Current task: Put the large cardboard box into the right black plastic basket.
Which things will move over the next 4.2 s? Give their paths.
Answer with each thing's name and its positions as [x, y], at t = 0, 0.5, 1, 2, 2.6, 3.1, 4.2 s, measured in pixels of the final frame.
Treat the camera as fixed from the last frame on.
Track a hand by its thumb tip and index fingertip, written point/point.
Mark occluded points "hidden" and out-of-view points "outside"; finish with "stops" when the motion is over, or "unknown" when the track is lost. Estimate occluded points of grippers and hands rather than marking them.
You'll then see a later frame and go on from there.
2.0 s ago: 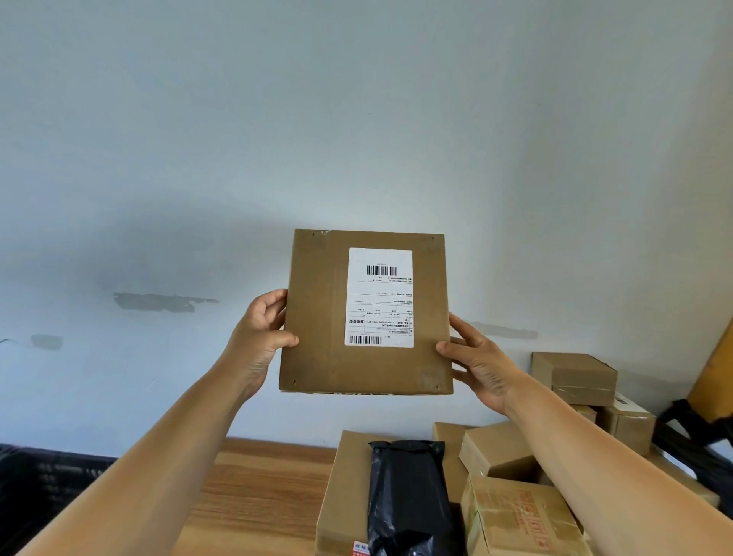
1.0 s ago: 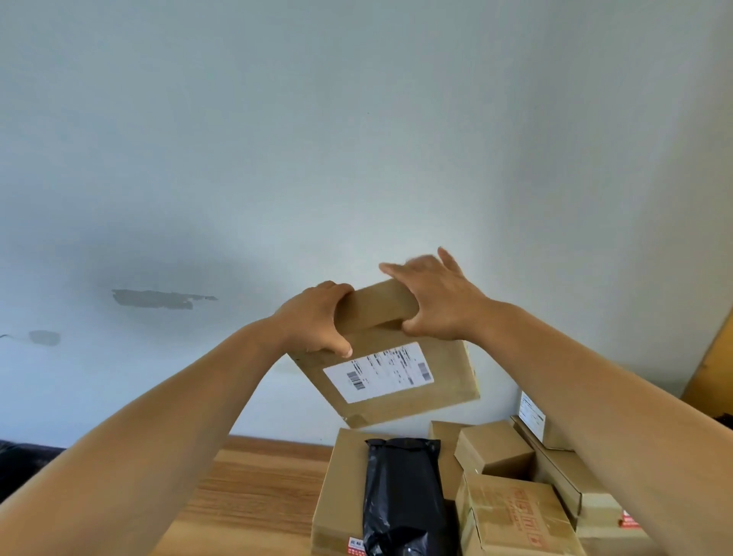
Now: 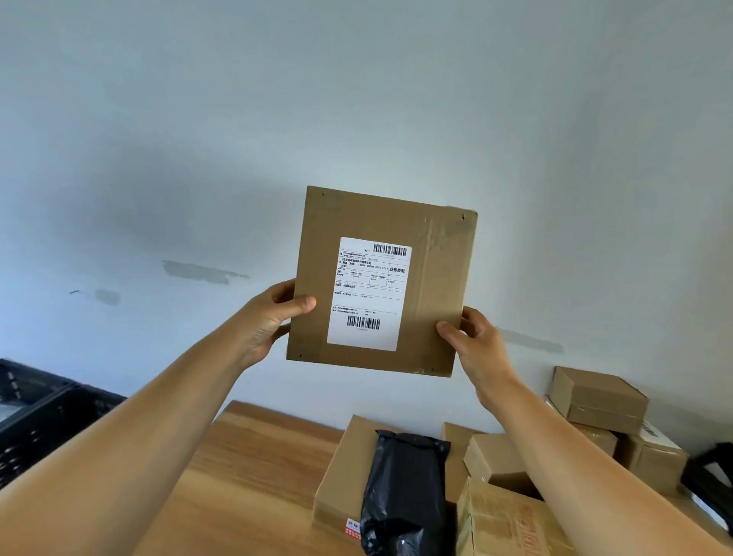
flat cardboard box with white label: [381, 281] [265, 322] outside outside outside outside [65, 470]
left hand: [316, 303]/[319, 285] [172, 356]/[166, 327] outside outside outside outside [6, 474]/[21, 455]
right hand: [442, 322]/[445, 308] [320, 361]/[320, 342] outside outside outside outside/[13, 465] [47, 497]/[74, 483]

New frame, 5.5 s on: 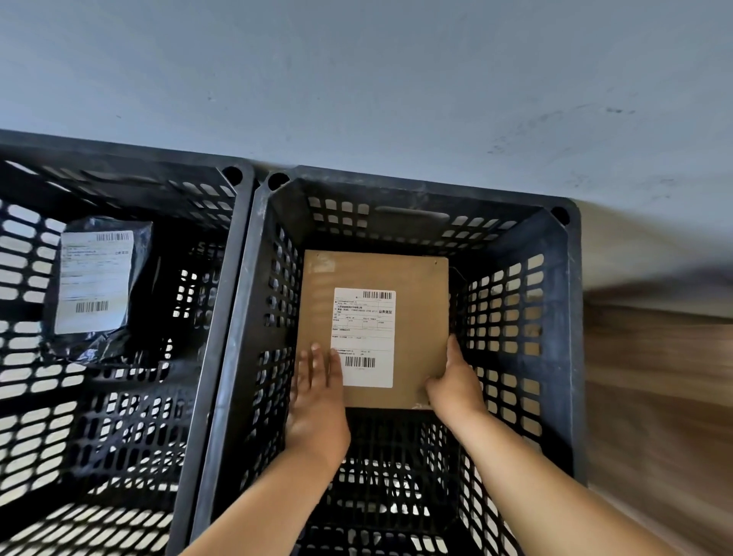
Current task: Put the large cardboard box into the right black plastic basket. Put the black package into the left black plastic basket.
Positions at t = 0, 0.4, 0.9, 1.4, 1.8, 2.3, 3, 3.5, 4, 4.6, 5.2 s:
flat cardboard box with white label: [373, 329] [372, 331] [389, 311] stops
left hand: [322, 405]/[323, 339] [312, 402]/[325, 339] [404, 455]/[416, 409] unknown
right hand: [436, 378]/[457, 332] [431, 390]/[437, 354] [477, 451]/[458, 406] unknown

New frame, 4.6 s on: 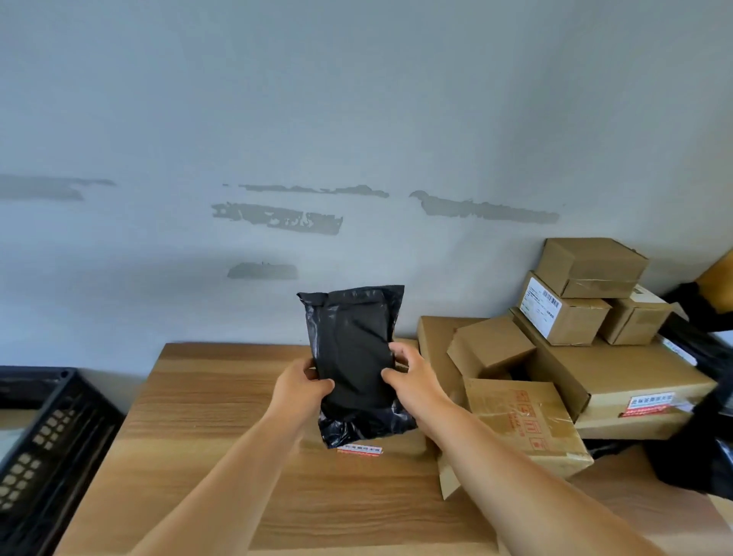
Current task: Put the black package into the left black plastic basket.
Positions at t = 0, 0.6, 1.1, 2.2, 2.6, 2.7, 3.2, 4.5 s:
black plastic mailer package: [356, 365] [327, 191] [342, 100] [343, 104] [362, 111] [363, 116] [239, 237] hidden
left hand: [327, 381]/[320, 363] [249, 220]/[256, 167] [187, 127]/[238, 110] [268, 161]/[223, 47] [293, 164]/[250, 68] [296, 173]/[255, 102] [171, 320]/[152, 291] unknown
right hand: [385, 367]/[381, 344] [383, 230]/[372, 201] [426, 135]/[389, 134] [384, 173]/[412, 122] [409, 186]/[433, 132] [410, 193]/[436, 142] [285, 295]/[298, 250] unknown

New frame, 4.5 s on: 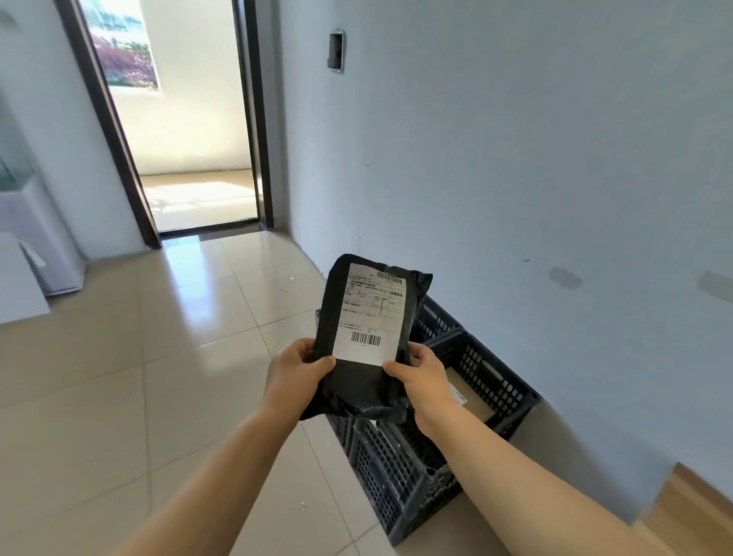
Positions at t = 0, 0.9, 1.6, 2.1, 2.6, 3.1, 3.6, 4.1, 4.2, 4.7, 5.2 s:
black plastic mailer package: [368, 338] [336, 237] [369, 264] [390, 293] [408, 325] [400, 347] [402, 340] [404, 338] [404, 336] [397, 336] [397, 336]
left hand: [331, 357]/[328, 344] [317, 248]/[317, 242] [352, 271]/[356, 270] [368, 297]/[370, 294] [381, 323]/[394, 314] [374, 337]/[395, 324] [373, 337]/[395, 327] [374, 338]/[395, 327] [374, 338]/[395, 327] [371, 335]/[394, 333] [387, 290]/[400, 293]
right hand: [384, 365]/[398, 344] [347, 261]/[356, 260] [368, 284]/[381, 289] [390, 304]/[405, 309] [403, 335]/[415, 339] [395, 356]/[400, 359] [394, 345]/[412, 343] [394, 341]/[409, 340] [394, 337]/[408, 336] [398, 341]/[410, 330] [407, 302]/[418, 295]

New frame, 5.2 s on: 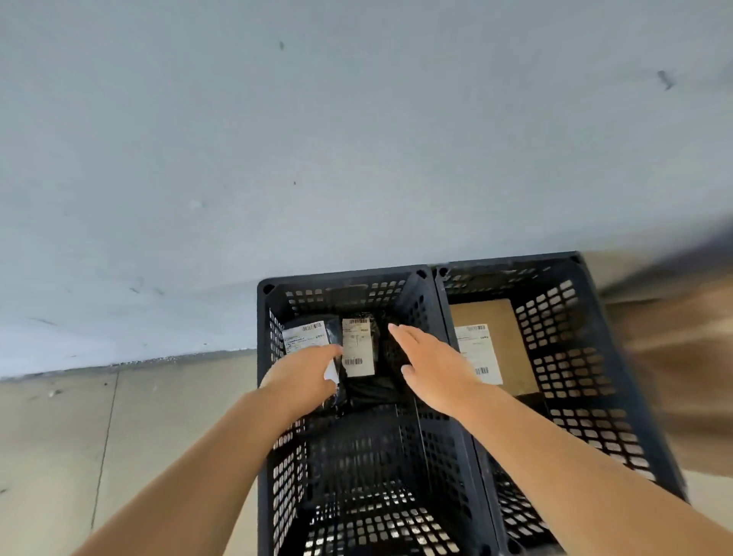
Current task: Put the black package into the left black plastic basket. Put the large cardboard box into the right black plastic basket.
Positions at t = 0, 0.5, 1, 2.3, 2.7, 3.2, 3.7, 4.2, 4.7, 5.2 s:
left hand: [330, 377]/[344, 340] [538, 383]/[554, 337] outside outside outside outside outside outside outside outside
right hand: [406, 357]/[389, 313] [679, 393]/[648, 313] outside outside outside outside outside outside outside outside

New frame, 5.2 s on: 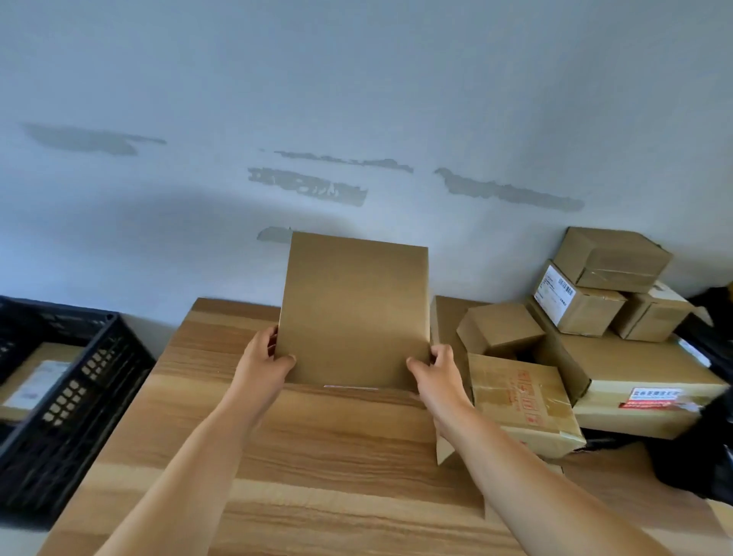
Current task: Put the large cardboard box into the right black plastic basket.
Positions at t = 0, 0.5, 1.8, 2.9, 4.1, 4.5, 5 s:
large cardboard box with red-and-white sticker: [355, 311] [384, 185] [396, 144] [401, 126] [402, 77] [406, 71] [333, 117]
left hand: [290, 356]/[289, 327] [296, 246]/[287, 195] [267, 45]/[291, 79] [292, 94]/outside [310, 42]/[302, 6] [308, 48]/[309, 30] [212, 141]/[211, 112]
right hand: [411, 357]/[424, 348] [470, 253]/[477, 237] [563, 92]/[507, 125] [518, 133]/[543, 73] [528, 104]/[607, 27] [518, 157]/[513, 105] [470, 192]/[461, 127]

